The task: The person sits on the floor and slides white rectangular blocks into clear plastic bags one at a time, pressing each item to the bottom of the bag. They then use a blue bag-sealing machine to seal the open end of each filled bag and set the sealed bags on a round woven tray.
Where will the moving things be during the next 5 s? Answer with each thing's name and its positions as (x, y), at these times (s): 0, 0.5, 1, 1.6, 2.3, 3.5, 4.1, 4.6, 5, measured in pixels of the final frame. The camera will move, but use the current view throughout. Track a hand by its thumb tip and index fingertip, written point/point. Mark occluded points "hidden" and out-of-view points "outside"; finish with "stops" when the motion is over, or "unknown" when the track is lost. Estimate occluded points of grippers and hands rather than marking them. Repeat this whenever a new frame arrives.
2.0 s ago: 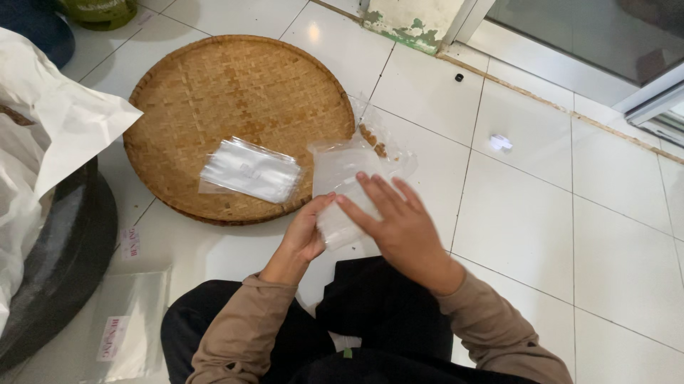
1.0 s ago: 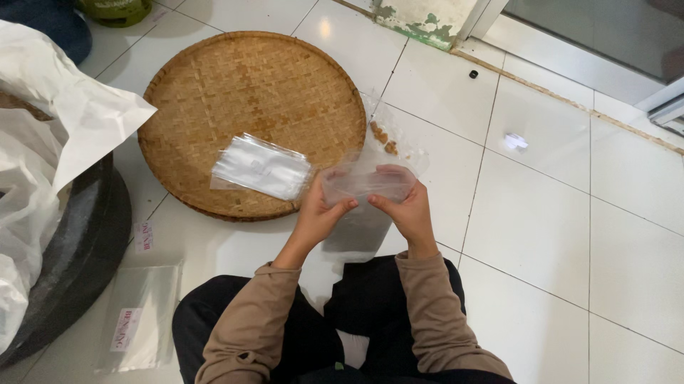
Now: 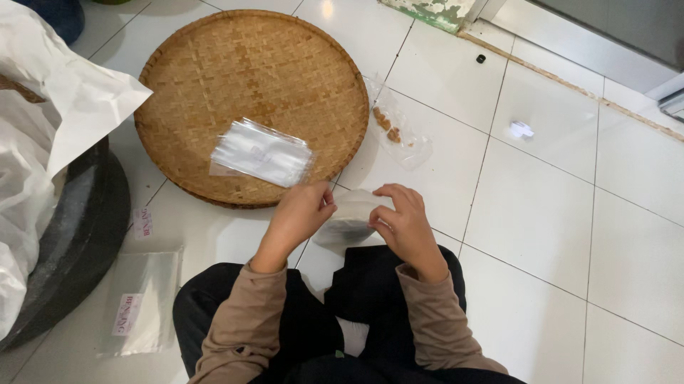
thick pack of clear plastic bags: (351, 218) (352, 229) (356, 228) (355, 221) (357, 231) (282, 148) (238, 144) stops
pack of plastic bags with pink label: (140, 302) (140, 302) (140, 302) (140, 302) (140, 302) (162, 300) (216, 290) (224, 306) (225, 301)
left hand: (336, 204)/(329, 200) (337, 213)/(338, 207) (345, 209)/(346, 210) (347, 195)/(351, 192) (355, 201)/(359, 200) (173, 281)/(130, 284) (214, 284)/(191, 287) (202, 272)/(199, 278) (203, 271)/(202, 281)
right hand: (370, 225)/(375, 220) (369, 234)/(368, 227) (363, 216)/(364, 216) (365, 241)/(356, 230) (354, 240)/(352, 237) (295, 150)/(290, 156) (213, 188)/(211, 183) outside outside

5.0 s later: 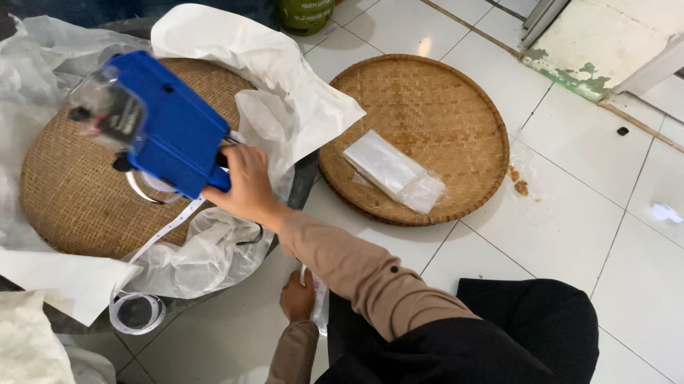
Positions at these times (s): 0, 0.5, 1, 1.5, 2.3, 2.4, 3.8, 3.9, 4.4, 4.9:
round woven bamboo tray: (411, 139) (411, 139) (423, 160) (461, 191) (473, 192) stops
thick pack of clear plastic bags: (388, 167) (388, 167) (388, 167) (388, 167) (388, 167) (388, 167) (480, 223) (480, 222) (474, 224) (473, 224)
pack of plastic bags with pink label: (318, 299) (313, 279) (302, 271) (298, 268) (326, 239) (346, 193) (329, 229) stops
blue handheld label gun: (162, 126) (375, 194) (447, 228) (586, 240) (424, 199) (404, 206) (407, 212) stops
left hand: (309, 266)/(302, 275) (300, 265)/(292, 272) (289, 261)/(282, 269) (294, 264)/(276, 274) (326, 246)/(290, 239) (336, 192)/(314, 188) (475, 222)/(456, 186) (477, 227)/(449, 192) (474, 229)/(451, 211) (469, 231)/(453, 211)
right hand: (206, 186)/(220, 152) (387, 224)/(400, 206) (470, 248)/(474, 231) (611, 264)/(617, 243) (415, 229)/(423, 221) (393, 239)/(412, 224) (481, 224)/(489, 237) (477, 223)/(485, 233) (471, 219)/(487, 218) (467, 221)/(488, 228)

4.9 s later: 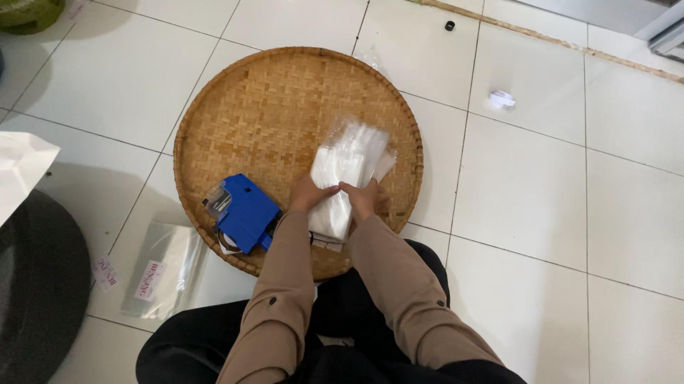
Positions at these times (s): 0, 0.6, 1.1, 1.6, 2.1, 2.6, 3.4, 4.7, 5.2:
thick pack of clear plastic bags: (338, 183) (335, 186) (335, 188) (337, 186) (337, 184) (338, 185) (338, 183) (526, 243) (469, 292)
thin stack of clear plastic bags: (372, 158) (372, 158) (369, 163) (369, 161) (365, 160) (367, 159) (356, 155) (537, 218) hidden
left hand: (342, 189)/(324, 173) (340, 189)/(317, 176) (338, 190)/(315, 177) (339, 189)/(319, 175) (338, 189)/(317, 177) (338, 189)/(317, 177) (342, 186)/(319, 173) (245, 226)/(227, 200) (233, 212)/(195, 199)
right hand: (337, 180)/(365, 175) (334, 182)/(368, 177) (372, 154)/(402, 163) (363, 156)/(394, 155) (367, 157)/(397, 155) (364, 164)/(374, 160) (359, 152)/(373, 147) (534, 217)/(522, 211) (493, 235)/(541, 223)

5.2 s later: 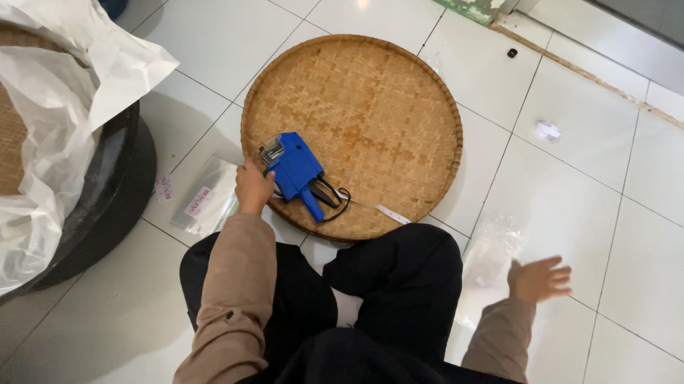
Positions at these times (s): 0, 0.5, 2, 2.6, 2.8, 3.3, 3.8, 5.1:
round woven bamboo tray: (352, 138) (352, 138) (345, 139) (329, 146) stops
pack of plastic bags with pink label: (211, 196) (216, 195) (311, 112) (322, 141) (329, 143) (365, 165) (337, 181) (344, 190)
blue handheld label gun: (293, 166) (295, 167) (535, 250) stops
left hand: (274, 173)/(245, 153) (226, 190)/(178, 182) (285, 138)/(297, 131) (300, 161)/(317, 155) (322, 168)/(322, 158) (330, 174)/(325, 166) (331, 180)/(324, 166) (338, 186)/(332, 180)
right hand: (509, 258)/(560, 258) (304, 207)/(323, 186) (320, 224)/(331, 194) (311, 246)/(304, 232) (384, 157)/(356, 158) (384, 163)/(367, 164) (382, 181)/(388, 156) (348, 200)/(357, 187)

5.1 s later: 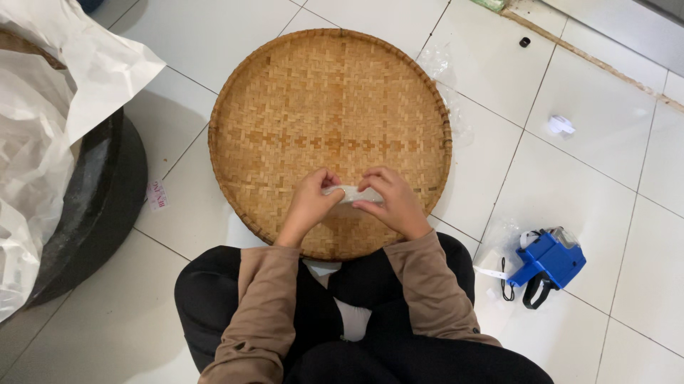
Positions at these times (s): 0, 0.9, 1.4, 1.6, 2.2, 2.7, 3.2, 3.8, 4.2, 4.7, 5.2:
pack of plastic bags with pink label: (351, 198) (354, 186) (335, 187) (333, 185) (339, 188) (352, 187) (351, 186) (358, 179) (361, 177) (362, 191) (374, 183)
left hand: (341, 189)/(335, 182) (345, 193)/(340, 171) (344, 206)/(330, 141) (341, 201)/(331, 143) (342, 185)/(335, 152) (353, 200)/(345, 151) (340, 190)/(344, 154) (348, 189)/(347, 163) (353, 191)/(350, 163) (349, 190)/(359, 168) (366, 188)/(362, 178)
right hand: (354, 205)/(363, 191) (349, 193)/(357, 179) (342, 199)/(344, 182) (345, 193)/(344, 179) (338, 203)/(338, 179) (355, 199)/(353, 179) (352, 192)/(347, 177) (358, 192)/(353, 175) (361, 193)/(357, 180) (362, 202)/(371, 196) (370, 183)/(375, 184)

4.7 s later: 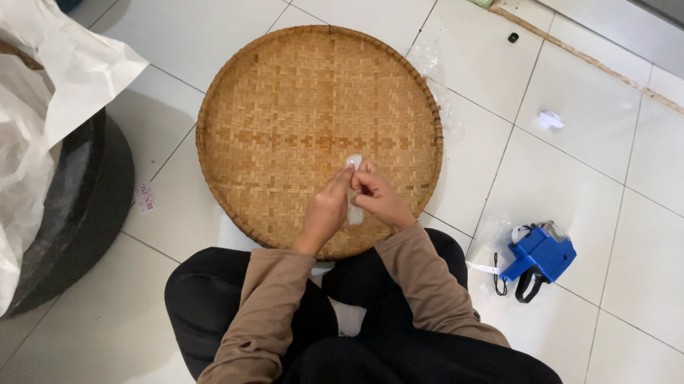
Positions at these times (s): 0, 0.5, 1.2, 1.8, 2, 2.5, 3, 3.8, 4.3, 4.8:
pack of plastic bags with pink label: (354, 189) (366, 181) (358, 190) (336, 176) (340, 171) (347, 194) (345, 184) (313, 203) (316, 214) (312, 202)
left hand: (341, 189)/(350, 166) (358, 186)/(354, 176) (341, 190)/(350, 168) (312, 172)/(317, 166) (322, 172)/(323, 167) (350, 200)/(330, 171) (329, 183)/(337, 168) (357, 196)/(365, 172) (382, 222)/(390, 201) (369, 199)/(377, 178)
right hand: (355, 200)/(363, 194) (362, 181)/(367, 182) (404, 151)/(406, 180) (353, 177)/(352, 170) (336, 194)/(352, 158) (374, 162)/(365, 170) (365, 193)/(348, 177) (345, 203)/(342, 195) (354, 232)/(342, 206) (333, 212)/(337, 178)

